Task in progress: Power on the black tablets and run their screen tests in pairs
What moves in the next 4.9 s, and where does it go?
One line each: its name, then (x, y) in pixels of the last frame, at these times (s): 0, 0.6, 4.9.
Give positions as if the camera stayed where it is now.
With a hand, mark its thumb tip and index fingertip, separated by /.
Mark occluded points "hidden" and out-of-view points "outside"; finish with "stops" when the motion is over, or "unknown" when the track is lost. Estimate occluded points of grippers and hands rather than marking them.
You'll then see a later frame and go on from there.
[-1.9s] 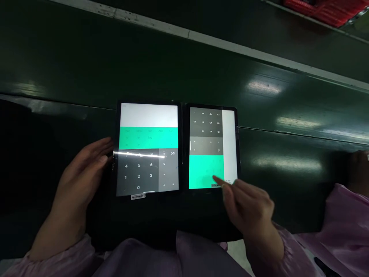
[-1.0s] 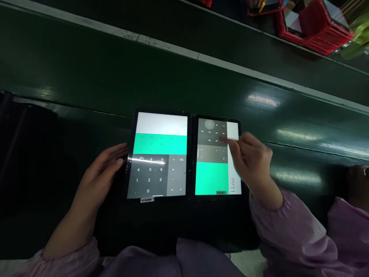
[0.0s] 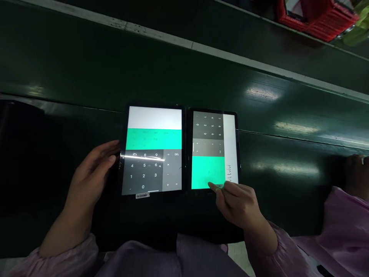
right hand: (220, 185)/(217, 199) (253, 152)/(242, 152) unknown

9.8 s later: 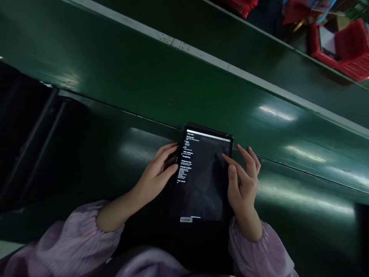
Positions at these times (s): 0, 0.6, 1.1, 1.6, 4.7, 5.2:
black tablet: (202, 174) (202, 174) (202, 173) (202, 174) outside outside
left hand: (176, 161)/(180, 147) (183, 169)/(180, 144) (180, 165)/(181, 144) (179, 164)/(181, 145) (155, 195)/(149, 167) (215, 148)/(205, 128)
right hand: (231, 164)/(220, 154) (227, 161)/(216, 152) (235, 162)/(223, 153) (232, 163)/(225, 150) (282, 224)/(265, 204) (283, 192)/(275, 179)

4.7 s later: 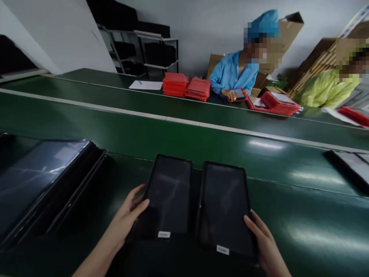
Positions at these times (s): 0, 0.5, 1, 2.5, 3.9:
black tablet: (167, 198) (169, 198) (172, 196) (178, 189) (177, 189)
black tablet: (225, 209) (230, 211) (229, 208) (221, 197) (221, 197)
left hand: (149, 197)/(146, 187) (190, 169)/(184, 158) (191, 167)/(186, 160) (167, 182)/(165, 172) (160, 186)/(155, 178)
right hand: (242, 213)/(237, 207) (243, 191)/(244, 188) (241, 185)/(243, 181) (230, 196)/(226, 188) (243, 222)/(231, 216)

